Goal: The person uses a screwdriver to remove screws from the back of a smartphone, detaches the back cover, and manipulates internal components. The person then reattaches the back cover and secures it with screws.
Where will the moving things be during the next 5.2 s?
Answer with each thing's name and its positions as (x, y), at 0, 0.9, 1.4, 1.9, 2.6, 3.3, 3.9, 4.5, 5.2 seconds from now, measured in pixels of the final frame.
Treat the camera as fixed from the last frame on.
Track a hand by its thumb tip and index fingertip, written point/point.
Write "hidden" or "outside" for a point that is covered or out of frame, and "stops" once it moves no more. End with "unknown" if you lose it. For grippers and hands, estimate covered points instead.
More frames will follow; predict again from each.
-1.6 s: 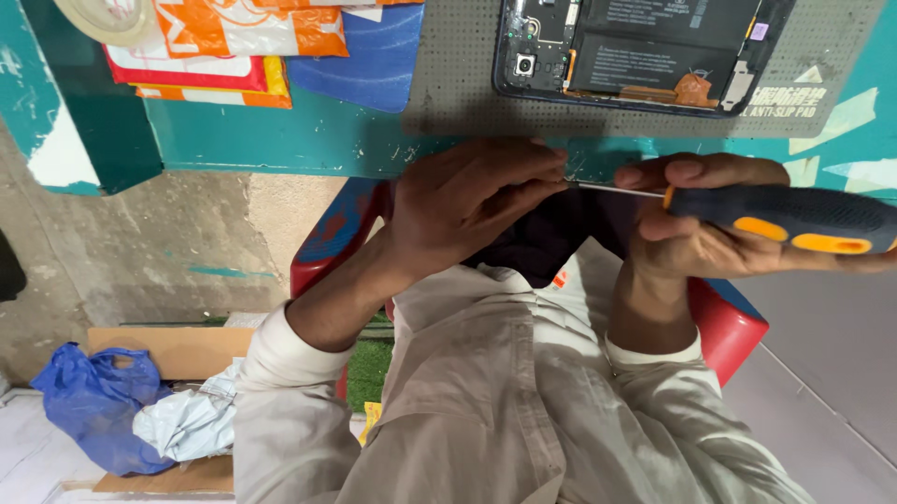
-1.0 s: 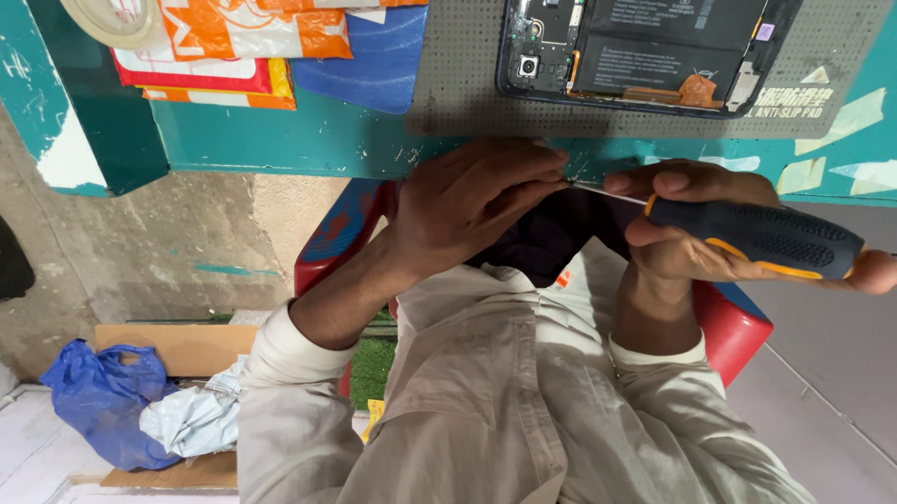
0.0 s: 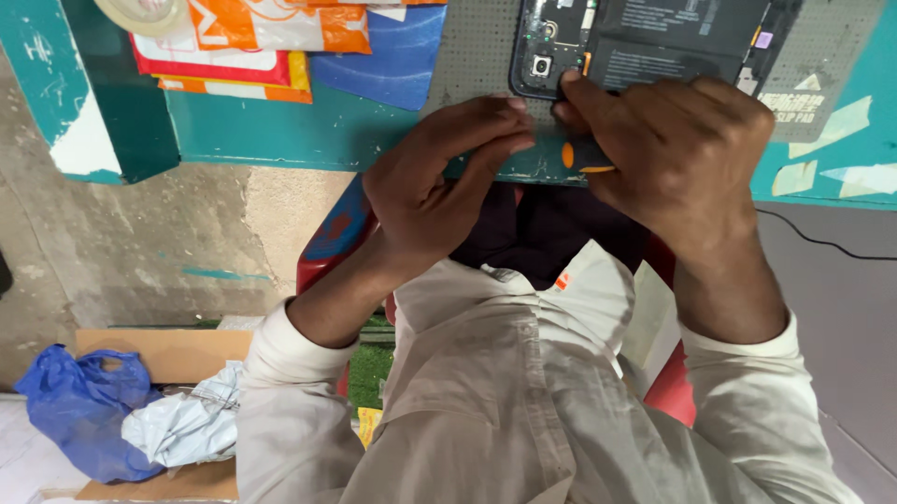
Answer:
black and orange screwdriver: (591, 154) (626, 22) hidden hidden outside (681, 79) (804, 200) (742, 214) (862, 203)
left hand: (520, 139)/(510, 117) (503, 134)/(527, 134) (499, 131)/(524, 134) (496, 129)/(519, 134) (493, 128)/(518, 125) (525, 142)/(521, 142) (561, 164)/(555, 156) (565, 162)/(559, 146) (550, 157)/(547, 143)
right hand: (566, 108)/(580, 92) (602, 62)/(636, 25) unknown

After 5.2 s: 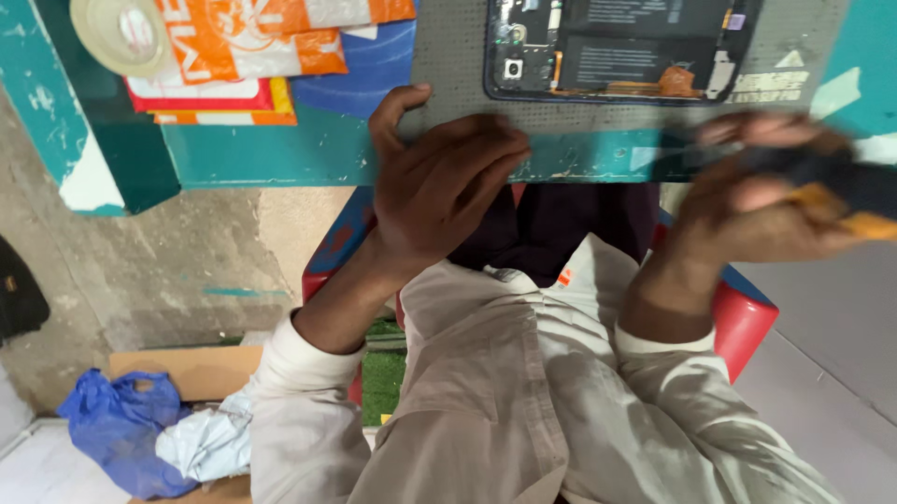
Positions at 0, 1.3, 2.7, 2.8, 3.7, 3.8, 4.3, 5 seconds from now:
black and orange screwdriver: (827, 179) hidden outside stops
blue smartphone with exposed battery: (617, 41) (682, 45) (690, 101) (679, 123) (684, 202) (678, 203) (693, 226) (694, 171)
left hand: (523, 154)/(516, 141) (552, 93)/outside (635, 292)/outside (630, 304)/outside (599, 381)/(546, 149) (596, 386)/(538, 147) (595, 420)/(560, 143) (593, 322)/(570, 44)
right hand: (764, 159)/(849, 134) (662, 138)/outside (710, 232)/outside (692, 254)/outside (690, 381)/(832, 262) (673, 374)/(812, 267) (674, 373)/(853, 318) (684, 311)/(843, 251)

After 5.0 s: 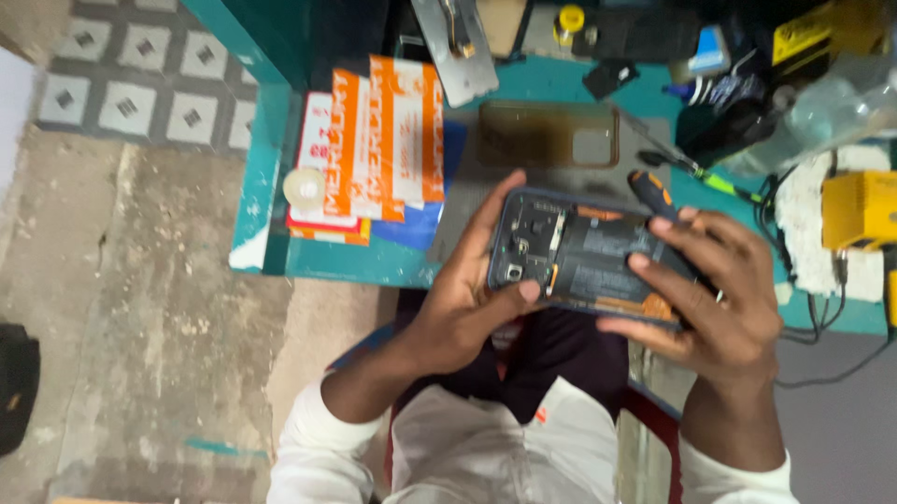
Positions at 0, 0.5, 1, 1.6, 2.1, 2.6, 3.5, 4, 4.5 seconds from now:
blue smartphone with exposed battery: (589, 259) (584, 218) (596, 214) (574, 226) (578, 246) (584, 277) stops
left hand: (534, 287)/(513, 179) (535, 254)/(500, 161) (539, 246)/(500, 158) (531, 254)/(516, 155) (542, 246)/(545, 223) (549, 264)/(552, 232) (551, 269)/(550, 238) (547, 263)/(553, 236) (545, 261)/(557, 228)
right hand: (598, 329)/(639, 260) (599, 294)/(636, 218) (606, 295)/(643, 229) (582, 303)/(624, 204) (579, 254)/(592, 228) (581, 263)/(594, 260) (579, 264)/(596, 256) (601, 277)/(607, 262) (600, 267)/(597, 263)

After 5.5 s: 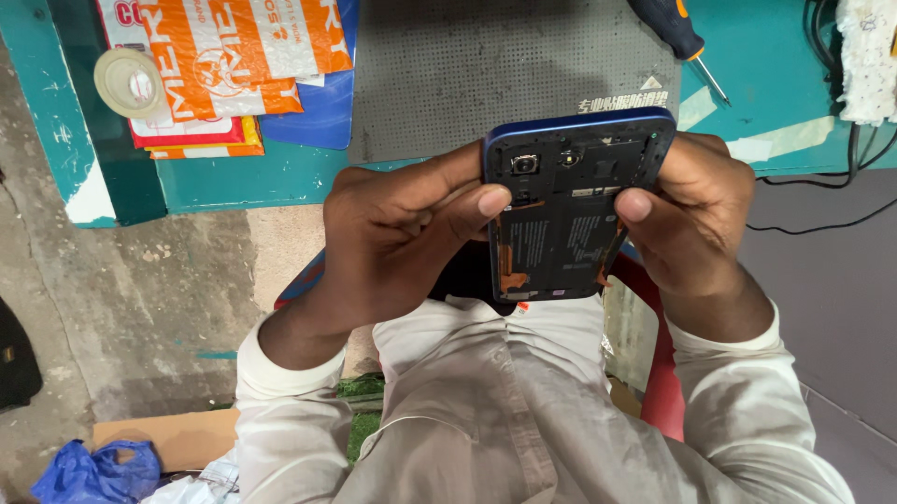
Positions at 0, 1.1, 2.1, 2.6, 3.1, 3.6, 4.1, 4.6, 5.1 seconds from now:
blue smartphone with exposed battery: (568, 207) (562, 200) (580, 194) (581, 186) (570, 175) (567, 168) (546, 191) (554, 188) (555, 175)
left hand: (494, 193)/(512, 142) (486, 187)/(502, 143) (479, 198)/(513, 154) (481, 185)/(512, 143) (486, 180)/(507, 115) (499, 176)/(509, 105) (491, 181)/(506, 119) (499, 167)/(521, 111) (510, 153)/(510, 95)
right hand: (628, 192)/(593, 175) (665, 179)/(605, 140) (691, 151)/(629, 144) (688, 145)/(630, 136) (657, 125)/(620, 103) (648, 131)/(621, 94) (616, 136)/(585, 105) (629, 135)/(601, 98) (584, 149)/(583, 133)

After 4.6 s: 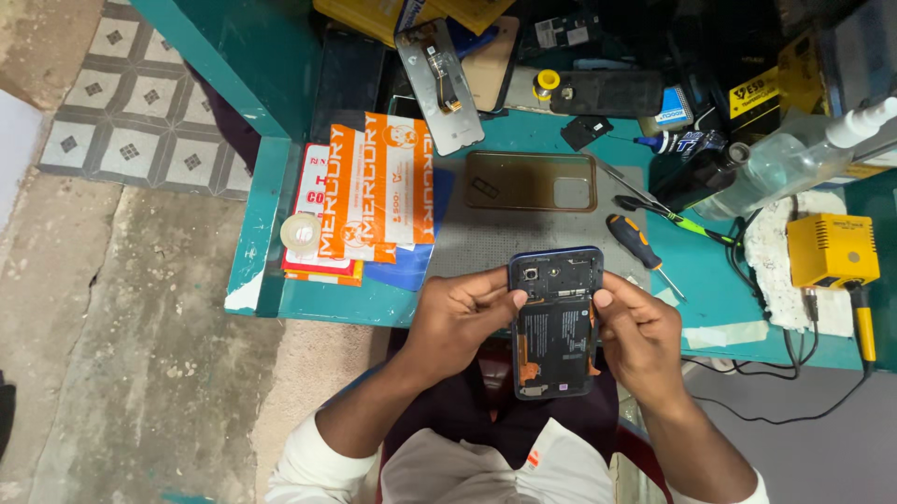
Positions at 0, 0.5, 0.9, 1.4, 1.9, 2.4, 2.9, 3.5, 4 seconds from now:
blue smartphone with exposed battery: (555, 322) (556, 316) (565, 303) (569, 293) (590, 300) (612, 330) (609, 328) (585, 300) (577, 307)
left hand: (520, 297)/(534, 267) (525, 294)/(526, 260) (529, 295)/(531, 261) (537, 302)/(533, 273) (538, 324)/(537, 288) (548, 325)/(550, 288) (551, 314)/(548, 281) (540, 298)/(528, 261) (530, 290)/(534, 250)
right hand: (604, 294)/(585, 271) (575, 299)/(574, 290) (555, 294)/(581, 270) (549, 302)/(589, 261) (555, 316)/(599, 276) (581, 334)/(631, 313) (583, 335)/(631, 317) (576, 312)/(618, 284) (572, 306)/(600, 283)

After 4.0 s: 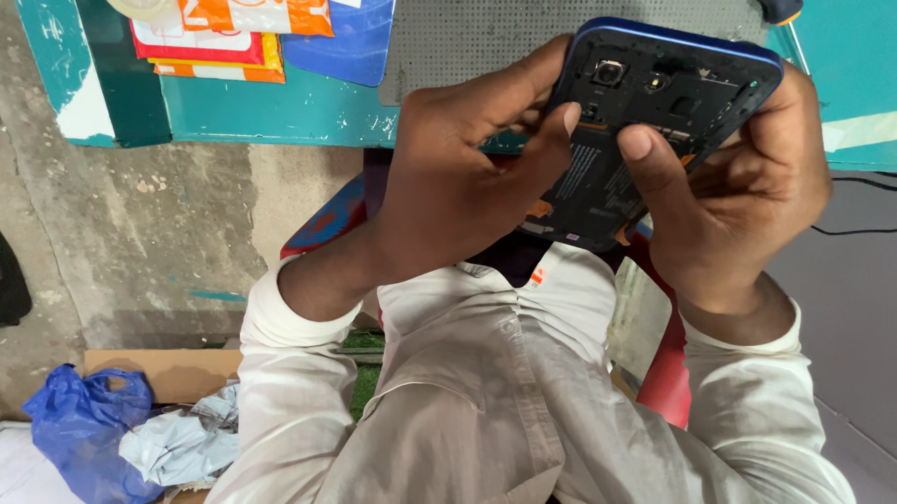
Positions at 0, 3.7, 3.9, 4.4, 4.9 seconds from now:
black and orange screwdriver: (782, 13) outside (843, 3) (728, 68) (715, 103)
blue smartphone with exposed battery: (645, 137) (590, 18) stops
left hand: (571, 116)/(592, 29) outside (544, 24)/(501, 11) (522, 57)/(497, 48) (499, 50)/(492, 48)
right hand: (635, 135)/(697, 91) (853, 44)/outside (835, 36)/outside (683, 77)/outside (659, 125)/(894, 87)

